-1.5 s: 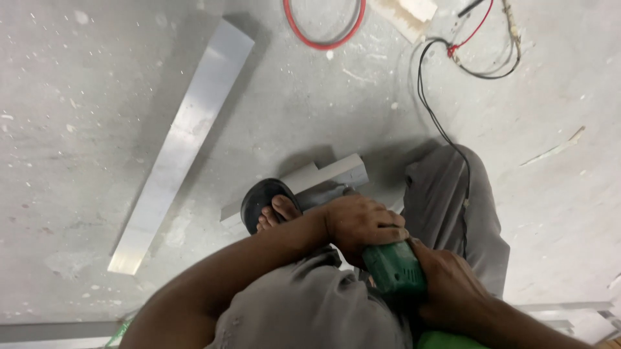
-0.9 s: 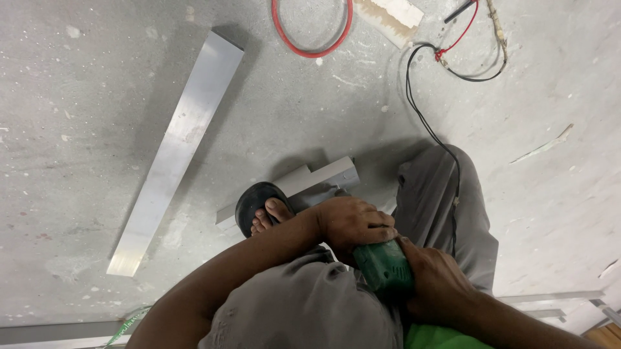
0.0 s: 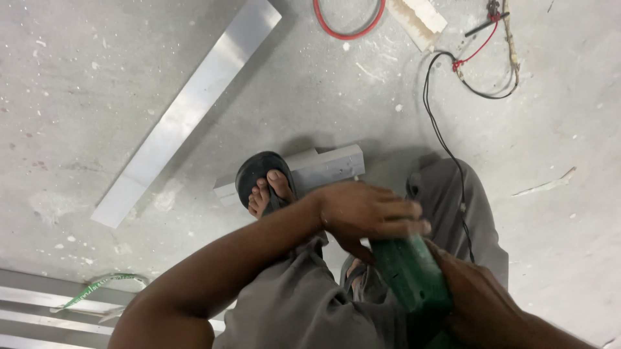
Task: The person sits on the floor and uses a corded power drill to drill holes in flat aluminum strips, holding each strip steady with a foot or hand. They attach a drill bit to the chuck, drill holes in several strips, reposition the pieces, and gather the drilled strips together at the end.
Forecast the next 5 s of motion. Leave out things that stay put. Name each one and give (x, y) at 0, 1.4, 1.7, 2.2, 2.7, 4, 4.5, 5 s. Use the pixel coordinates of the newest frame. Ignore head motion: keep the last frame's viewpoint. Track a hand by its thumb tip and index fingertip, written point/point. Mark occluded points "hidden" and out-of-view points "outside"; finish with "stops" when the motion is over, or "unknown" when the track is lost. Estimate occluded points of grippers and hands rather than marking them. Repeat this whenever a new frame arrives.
green corded power drill: (406, 267) (457, 233) (462, 236) (454, 241) (448, 233) (434, 246) (402, 264) (390, 255)
short aluminum strip: (294, 175) (244, 115) (280, 126) (292, 169) stops
left hand: (376, 266)/(429, 231) (262, 145)/(247, 106) (283, 138)/(285, 133) (318, 168)/(319, 166) (316, 176)/(318, 161) (383, 236)/(381, 165) (392, 256)/(424, 238) (382, 267)/(421, 232)
right hand: (427, 293)/(419, 242) (448, 274)/(476, 237) (452, 277)/(475, 241) (446, 276)/(470, 242) (440, 273)/(464, 232) (451, 306)/(446, 247) (415, 299)/(415, 237) (407, 291)/(408, 256)

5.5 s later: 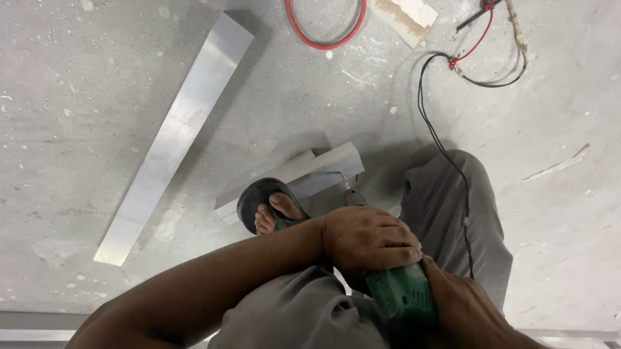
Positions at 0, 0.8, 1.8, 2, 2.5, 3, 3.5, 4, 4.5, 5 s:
green corded power drill: (398, 285) (400, 277) (404, 273) (406, 270) (397, 255) (388, 255) (389, 254) (383, 241) (391, 249) (451, 241)
left hand: (395, 277)/(417, 256) (388, 291)/(421, 249) (395, 290)/(421, 248) (394, 287)/(419, 244) (387, 263)/(413, 228) (378, 262)/(404, 227) (380, 263)/(407, 224) (374, 233)/(396, 199) (373, 259)/(406, 214) (326, 223)/(303, 181)
right hand: (417, 313)/(415, 251) (417, 308)/(413, 254) (418, 308)/(414, 261) (418, 301)/(414, 262) (416, 284)/(409, 236) (408, 288)/(401, 239) (403, 289)/(403, 231) (409, 275)/(401, 214) (417, 283)/(408, 235) (464, 278)/(480, 231)

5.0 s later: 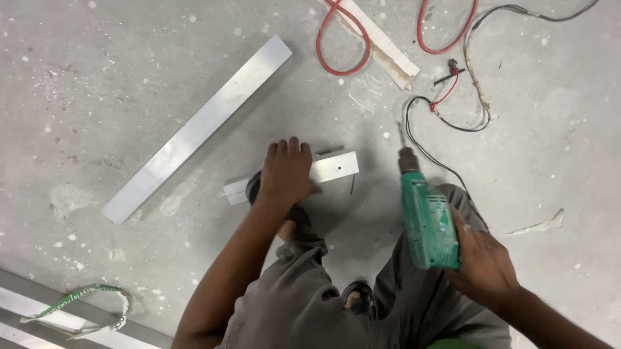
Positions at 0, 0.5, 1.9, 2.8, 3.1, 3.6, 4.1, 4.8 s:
green corded power drill: (427, 218) (450, 213) (458, 212) (457, 212) (448, 212) (405, 238) (345, 312) (330, 308)
short aluminum strip: (292, 175) (296, 101) (183, 88) stops
long aluminum bar: (198, 130) (198, 130) (149, 97) (227, 127) (227, 127) (227, 127) (225, 117) (233, 140)
left hand: (318, 192)/(306, 150) (281, 128)/(276, 115) (154, 178)/(114, 153) (250, 239)/(266, 218) outside/(173, 304) (204, 315)/(162, 273) (264, 182)/(286, 134) (266, 182)/(286, 160)
right hand: (441, 261)/(450, 203) (452, 254)/(472, 210) (458, 252)/(480, 210) (458, 253)/(482, 211) (454, 254)/(471, 211) (435, 291)/(431, 223) outside/(379, 301) (348, 342)/(353, 296)

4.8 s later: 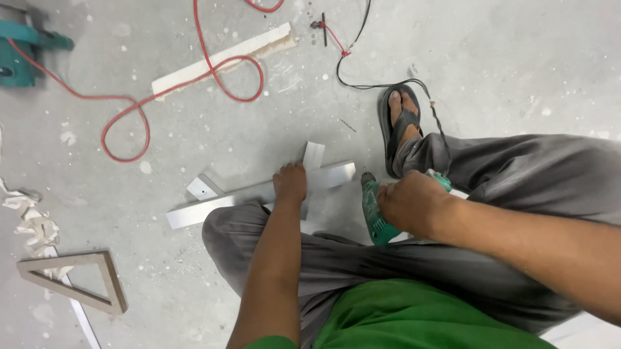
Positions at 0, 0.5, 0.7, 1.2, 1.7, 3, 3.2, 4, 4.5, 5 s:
green corded power drill: (380, 211) (374, 210) (371, 210) (364, 209) (347, 209) (346, 197) stops
long aluminum bar: (262, 194) (262, 188) (262, 186) (261, 180) stops

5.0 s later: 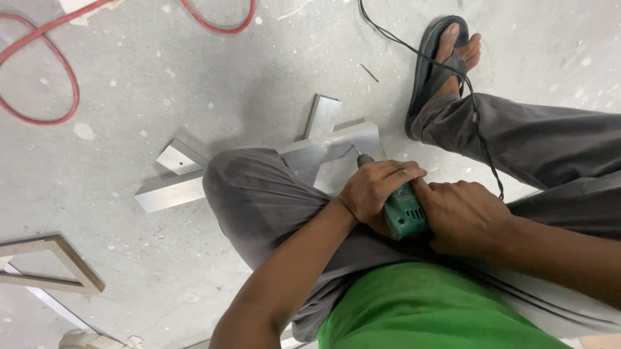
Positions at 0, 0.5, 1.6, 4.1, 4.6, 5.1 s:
green corded power drill: (402, 208) (400, 208) (392, 193) (528, 116) (479, 198) (469, 236)
long aluminum bar: (271, 162) (271, 162) (271, 162) hidden (270, 160) (87, 68)
left hand: (410, 225)/(422, 174) (410, 226)/(420, 170) (394, 210)/(411, 160) unknown
right hand: (437, 239)/(425, 190) (439, 235)/(424, 183) (424, 210)/(417, 176) (462, 175)/(454, 149) (486, 232)/(468, 202) (524, 254)/(496, 208)

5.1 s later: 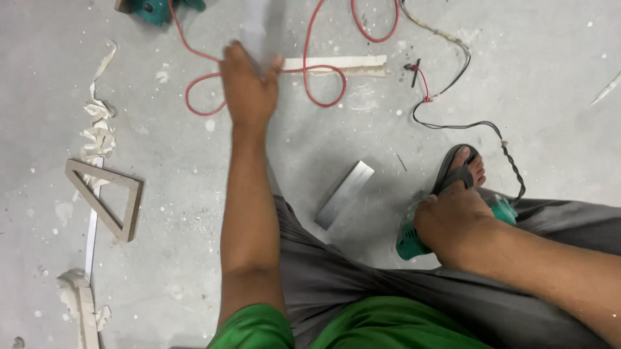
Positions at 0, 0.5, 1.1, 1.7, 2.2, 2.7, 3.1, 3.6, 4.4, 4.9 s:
green corded power drill: (417, 231) (414, 213) (411, 224) (407, 228) (406, 232) (389, 234) (387, 227) (385, 227) (386, 216) (388, 222)
long aluminum bar: (258, 63) (298, 182) (296, 194) (303, 204) (306, 201) stops
left hand: (281, 62)/(245, 50) (284, 160)/(270, 173) (303, 190)/(293, 163) (330, 216)/(334, 195) (335, 215)/(340, 195) (396, 203)/(394, 219) (393, 198)/(387, 220) (391, 197)/(384, 218) (386, 188)/(396, 200) (390, 196)/(398, 207)
right hand: (454, 253)/(441, 217) (456, 244)/(440, 200) (443, 238)/(425, 200) (444, 248)/(422, 203) (441, 244)/(419, 205) (420, 249)/(396, 205) (416, 232)/(392, 198) (412, 229)/(390, 198) (408, 235)/(393, 192) (408, 241)/(396, 197)

